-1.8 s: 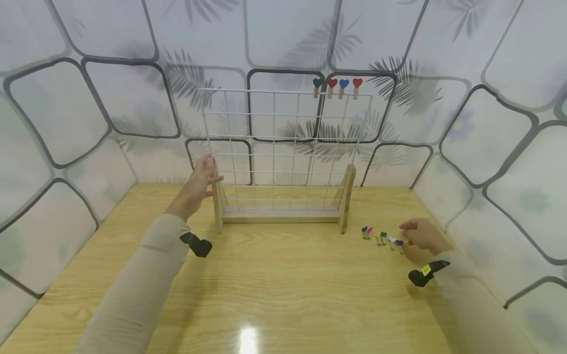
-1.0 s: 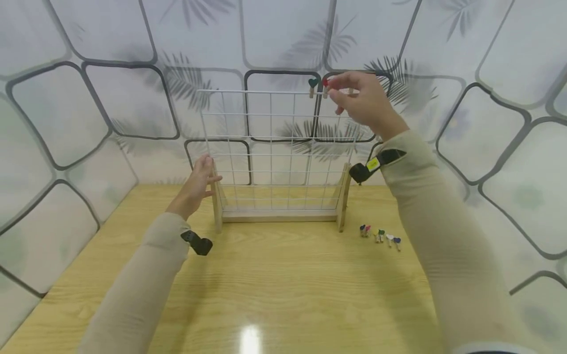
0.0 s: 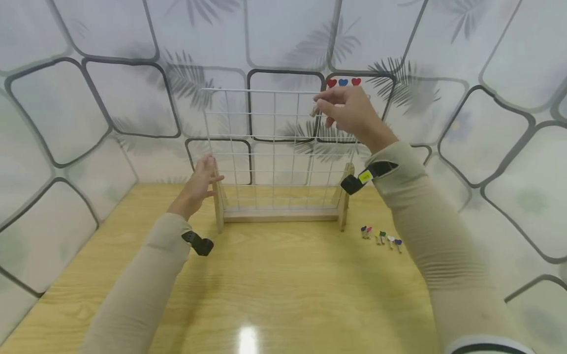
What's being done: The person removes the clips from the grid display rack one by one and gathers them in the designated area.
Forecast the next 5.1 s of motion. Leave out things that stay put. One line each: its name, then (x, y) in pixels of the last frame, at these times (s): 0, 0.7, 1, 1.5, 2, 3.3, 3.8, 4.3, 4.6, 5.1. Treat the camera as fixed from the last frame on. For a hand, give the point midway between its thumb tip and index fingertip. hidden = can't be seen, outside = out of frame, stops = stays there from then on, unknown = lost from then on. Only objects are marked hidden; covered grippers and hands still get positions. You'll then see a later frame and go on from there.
green heart wooden clip: (315, 109) (373, 199) (392, 219) (407, 242) stops
red heart wooden clip: (331, 84) (331, 84) (331, 84) (331, 84) (331, 84) (331, 84) (322, 86) (350, 141) (370, 174) (402, 216)
right hand: (315, 102) (372, 191) (391, 212) (408, 235) (403, 217) (331, 75) (321, 80) (348, 139) (368, 169) (398, 210)

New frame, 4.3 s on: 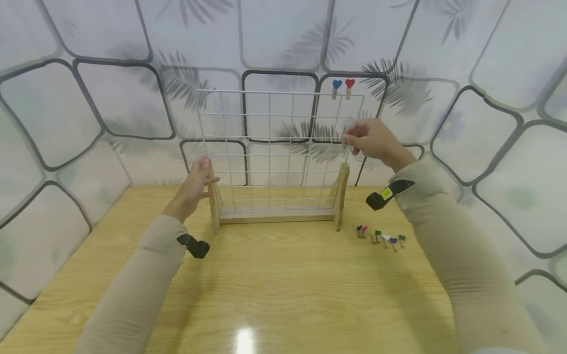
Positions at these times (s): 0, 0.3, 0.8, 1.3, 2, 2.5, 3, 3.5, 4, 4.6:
red heart wooden clip: (345, 142) (364, 174) (396, 215) (412, 245) stops
blue heart wooden clip: (336, 88) (336, 88) (336, 88) (336, 88) (336, 88) (336, 88) (335, 92) (350, 129) (394, 187) (415, 239)
right hand: (343, 139) (362, 168) (392, 209) (409, 236) (389, 177) (356, 96) (335, 85) (350, 126) (391, 184) (412, 232)

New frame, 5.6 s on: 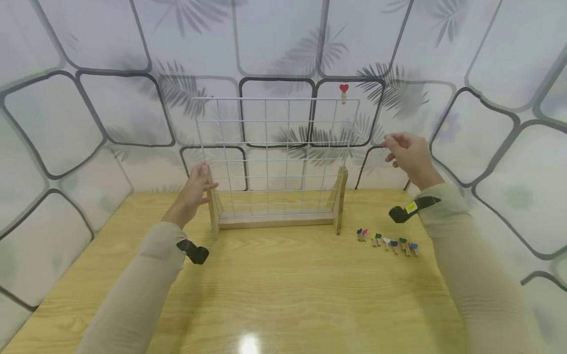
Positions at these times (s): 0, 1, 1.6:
red heart wooden clip: (344, 92) hidden (379, 164)

